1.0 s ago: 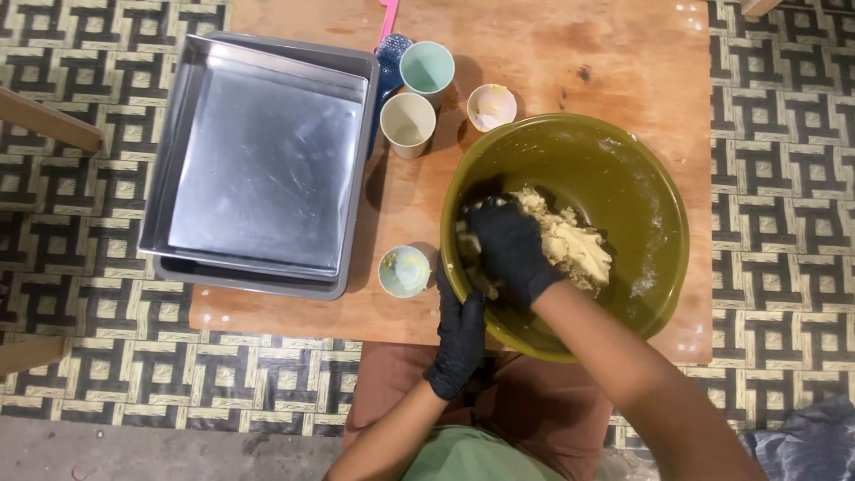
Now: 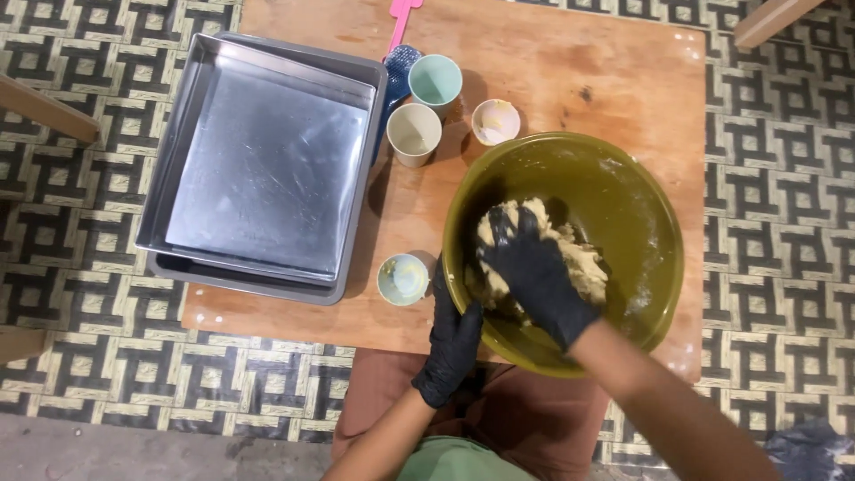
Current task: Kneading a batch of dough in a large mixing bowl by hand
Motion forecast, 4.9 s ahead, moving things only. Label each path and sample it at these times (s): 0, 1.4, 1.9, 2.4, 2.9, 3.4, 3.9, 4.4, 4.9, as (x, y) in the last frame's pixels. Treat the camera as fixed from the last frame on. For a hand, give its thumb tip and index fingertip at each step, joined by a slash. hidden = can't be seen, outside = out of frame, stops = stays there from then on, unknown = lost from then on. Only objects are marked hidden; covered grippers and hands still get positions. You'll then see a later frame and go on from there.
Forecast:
pale yellow dough: (541, 261) (518, 257) (533, 257) (514, 247) (516, 253) (515, 242) stops
right hand: (511, 269)/(478, 243) (555, 255)/(551, 220) (492, 309)/(509, 218) (511, 242)/(539, 192) (514, 259)/(558, 198) (521, 250)/(531, 223) (527, 256)/(529, 212) (526, 280)/(494, 241) (517, 266)/(506, 235)

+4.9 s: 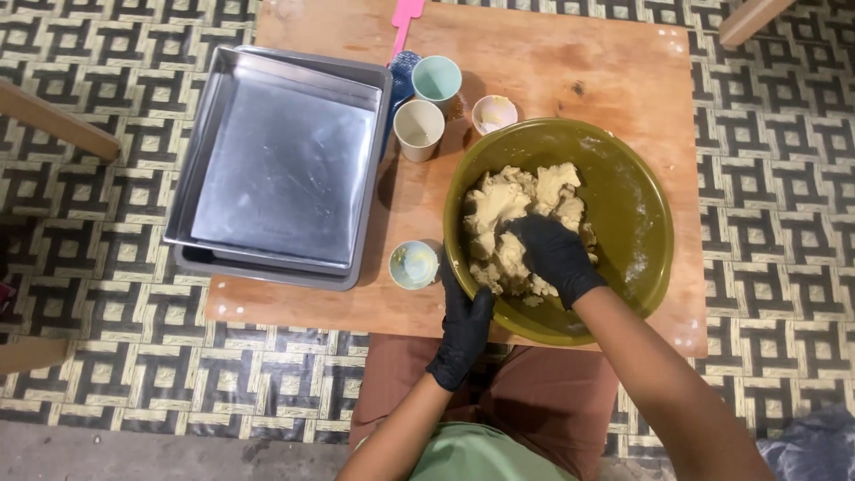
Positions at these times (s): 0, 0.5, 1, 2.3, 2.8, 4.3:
right hand: (523, 253)/(511, 224) (516, 291)/(497, 268) (493, 253)/(489, 241) (503, 292)/(496, 250) (489, 292)/(481, 254) (607, 194)/(586, 187)

